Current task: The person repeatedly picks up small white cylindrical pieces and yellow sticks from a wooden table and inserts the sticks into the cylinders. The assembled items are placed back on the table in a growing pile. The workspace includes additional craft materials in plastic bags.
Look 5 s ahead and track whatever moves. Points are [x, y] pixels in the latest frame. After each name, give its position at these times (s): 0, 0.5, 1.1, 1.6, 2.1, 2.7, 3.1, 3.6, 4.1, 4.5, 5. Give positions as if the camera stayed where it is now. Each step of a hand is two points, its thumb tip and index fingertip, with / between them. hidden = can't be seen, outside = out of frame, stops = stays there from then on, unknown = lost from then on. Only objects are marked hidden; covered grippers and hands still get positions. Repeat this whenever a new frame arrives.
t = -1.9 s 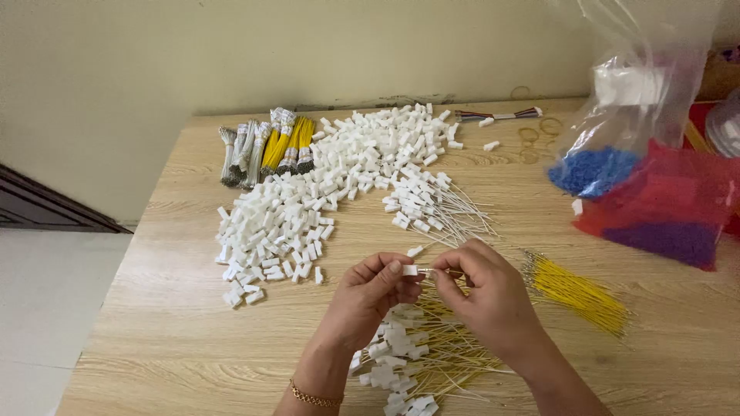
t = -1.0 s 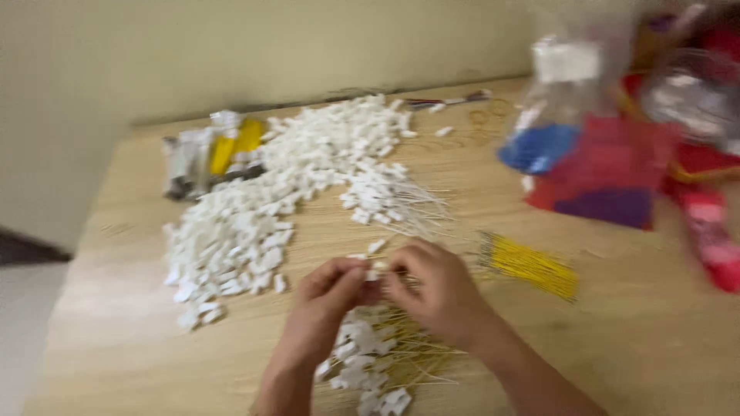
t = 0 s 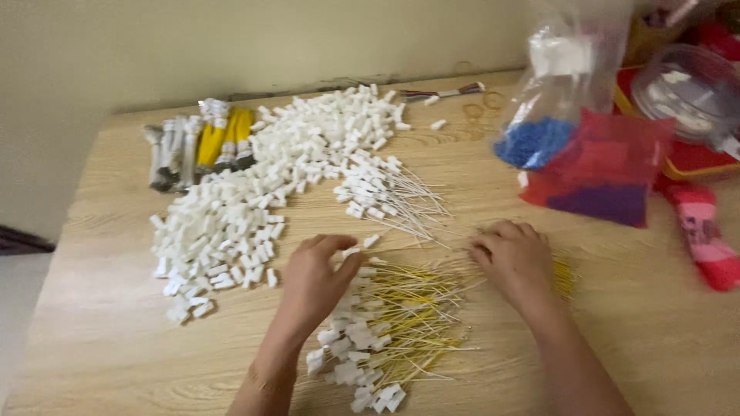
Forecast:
white connector with white wire: hidden [360, 233] [364, 249] [364, 251] [370, 258] [361, 269] [359, 266] hidden hidden hidden hidden
yellow wire: hidden [500, 244] [400, 249] [404, 255] [403, 259] [389, 271] hidden hidden hidden hidden hidden
white connector with white wire: hidden hidden hidden hidden hidden hidden hidden hidden [366, 213] [361, 218] [364, 239]
yellow wire: hidden hidden hidden hidden hidden hidden hidden hidden hidden [496, 247] [452, 244]
left hand: [359, 256]/[352, 243] [363, 239]/[357, 232] [361, 248]/[364, 246] [357, 251]/[364, 244] [362, 257]/[367, 250] [352, 269]/[358, 261] [352, 268]/[348, 261] [353, 221]/[347, 214] [365, 220]/[362, 211] [362, 222]/[358, 213] [370, 244]/[365, 236]
right hand: [472, 251]/[476, 243] [479, 237]/[484, 228] [385, 255]/[389, 247] [391, 259]/[396, 252] [386, 265]/[390, 259] [383, 271]/[384, 264] [494, 283]/[495, 277] [491, 275]/[496, 272] [479, 275]/[480, 271] [495, 260]/[495, 251] [434, 251]/[432, 238]

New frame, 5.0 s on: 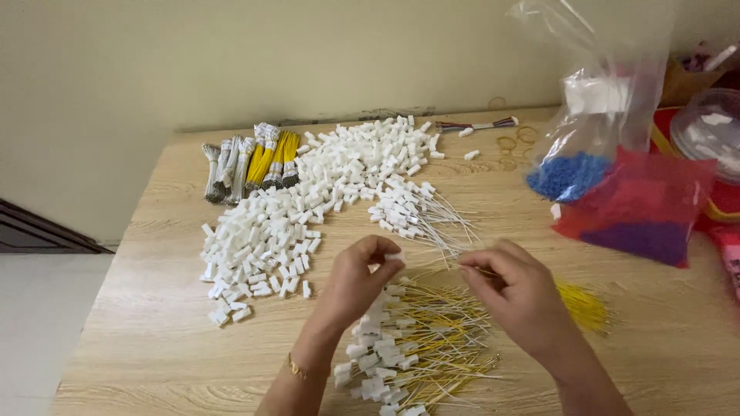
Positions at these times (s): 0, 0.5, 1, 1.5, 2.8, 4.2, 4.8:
white connector with white wire: [394, 258] [403, 281] [404, 280] [403, 280] [391, 286] hidden hidden
yellow wire: [483, 270] [450, 281] [448, 281] [449, 280] hidden hidden hidden
left hand: [400, 263]/[395, 255] [408, 287]/[409, 277] [407, 284]/[409, 275] [405, 285]/[409, 273] [387, 306]/[385, 292] [403, 246]/[401, 236] [399, 236]/[396, 231]
right hand: [466, 275]/[463, 262] [430, 285]/[430, 278] [435, 286]/[437, 278] [435, 286]/[440, 280] [511, 276]/[516, 264] [570, 305]/[581, 304] [541, 273]/[539, 260]

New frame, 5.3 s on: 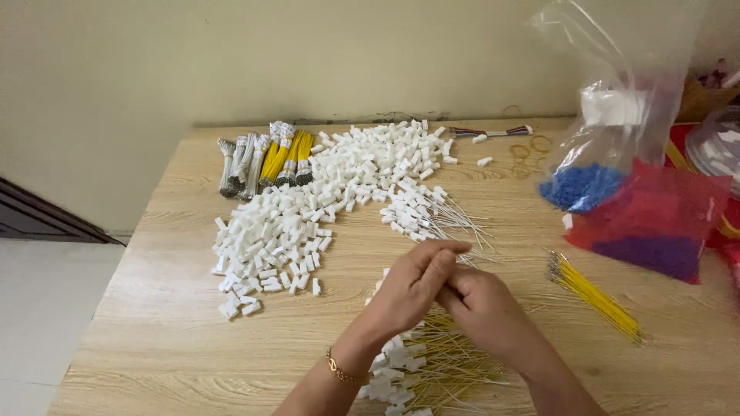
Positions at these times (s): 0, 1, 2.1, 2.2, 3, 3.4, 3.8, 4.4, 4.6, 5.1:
white connector with white wire: hidden [394, 233] [412, 279] [411, 277] [415, 285] [417, 290] hidden hidden hidden hidden
yellow wire: [529, 269] [465, 269] [450, 281] [451, 279] [443, 284] [443, 288] hidden hidden hidden hidden
white connector with white wire: hidden hidden hidden hidden hidden hidden hidden [406, 234] [400, 240] [423, 290]
yellow wire: hidden hidden hidden hidden hidden hidden [480, 258] [476, 258] [481, 262] [472, 293]
left hand: [445, 250]/[461, 244] [396, 236]/[391, 229] [401, 277]/[410, 273] [401, 276]/[409, 272] [405, 281]/[411, 278] [408, 287]/[412, 285] [412, 251]/[410, 241] [404, 235]/[404, 230] [410, 244]/[406, 237] [411, 284]/[423, 280]
right hand: [436, 289]/[431, 286] [445, 272]/[443, 265] [437, 284]/[440, 278] [438, 282]/[441, 276] [428, 287]/[433, 284] [433, 285]/[434, 286] [471, 261]/[473, 253] [461, 264]/[459, 259] [463, 267]/[462, 259] [459, 301]/[458, 290]

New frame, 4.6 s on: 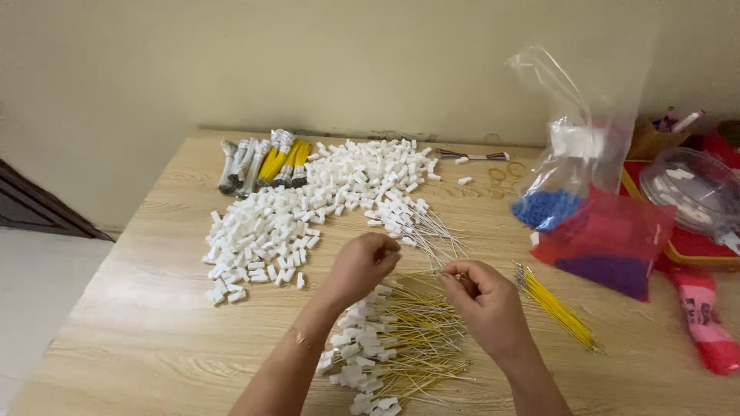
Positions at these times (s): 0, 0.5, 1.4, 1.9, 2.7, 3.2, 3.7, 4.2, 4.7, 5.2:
white connector with white wire: [390, 253] [405, 298] [404, 289] [399, 294] hidden hidden hidden hidden hidden hidden
yellow wire: [461, 277] [450, 303] [435, 293] [425, 294] hidden hidden hidden hidden hidden hidden
white connector with white wire: hidden hidden hidden hidden [408, 253] [394, 262] [396, 289] [401, 290] [411, 295] [408, 297]
yellow wire: hidden hidden hidden hidden [460, 283] [446, 278] [434, 293] [439, 293] [439, 297] [433, 301]
left hand: [398, 257]/[395, 251] [395, 292]/[406, 289] [392, 283]/[400, 283] [390, 288]/[396, 288] [407, 259]/[407, 247] [397, 269]/[400, 257] [397, 301]/[399, 284] [396, 290]/[403, 284] [402, 294]/[409, 290] [400, 295]/[406, 290]
right hand: [445, 281]/[444, 274] [437, 309]/[437, 299] [419, 296]/[421, 292] [410, 294]/[411, 292] [450, 282]/[449, 283] [431, 282]/[432, 275] [419, 295]/[423, 287] [428, 294]/[431, 286] [425, 295]/[428, 289] [421, 304]/[426, 299]

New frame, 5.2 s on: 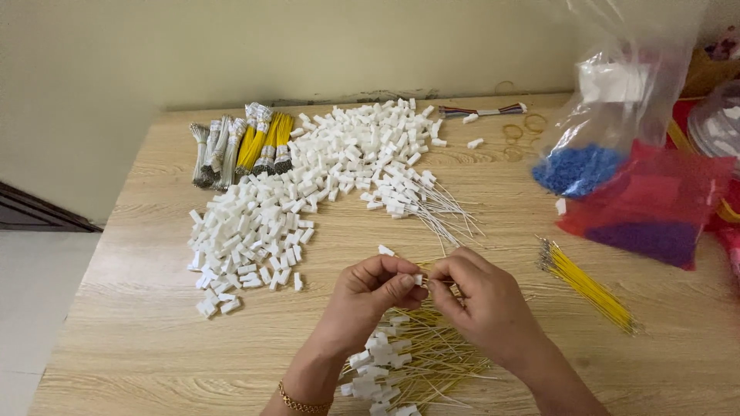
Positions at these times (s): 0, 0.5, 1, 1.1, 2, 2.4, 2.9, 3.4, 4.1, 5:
white connector with white wire: hidden hidden [375, 199] [374, 201] [369, 241] [371, 260] [396, 264] [422, 269] stops
yellow wire: hidden hidden hidden hidden [587, 262] [596, 256] [529, 247] [458, 269] [462, 266] [459, 275]
left hand: [407, 278]/[414, 272] [369, 234]/[374, 222] [371, 201]/[375, 193] [369, 201]/[370, 194] [359, 244]/[370, 230] [359, 262]/[370, 252] [409, 261]/[415, 254] [425, 268]/[432, 263] [412, 269]/[419, 260] [415, 273]/[422, 263]
right hand: [432, 288]/[438, 281] [442, 291]/[444, 277] [571, 278]/[579, 273] [574, 276]/[583, 275] [586, 263]/[591, 260] [599, 252]/[606, 254] [527, 250]/[517, 242] [440, 272]/[439, 259] [452, 269]/[454, 263] [442, 278]/[447, 273]

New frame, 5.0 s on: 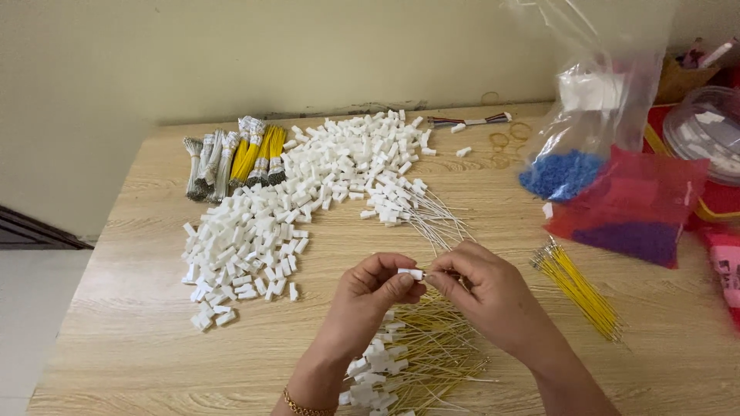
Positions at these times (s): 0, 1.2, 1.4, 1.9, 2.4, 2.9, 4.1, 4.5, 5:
white connector with white wire: hidden [392, 214] [387, 213] [391, 244] [400, 272] [407, 273] [383, 261] hidden hidden
yellow wire: hidden [449, 254] [454, 256] [452, 260] [443, 278] [444, 278] hidden hidden hidden
yellow wire: hidden hidden hidden hidden hidden hidden [560, 267] [577, 273] [568, 255]
left hand: [406, 276]/[412, 266] [390, 223]/[392, 207] [384, 221]/[386, 209] [392, 254]/[396, 242] [396, 277]/[402, 264] [404, 278]/[411, 266] [395, 276]/[392, 250] [395, 232]/[390, 218] [442, 224]/[442, 208]
right hand: [432, 280]/[437, 275] [439, 263]/[437, 248] [446, 259]/[450, 253] [435, 265]/[434, 254] [428, 281]/[430, 273] [432, 283]/[435, 276] [550, 281]/[565, 276] [575, 275]/[583, 275] [568, 254]/[571, 249]

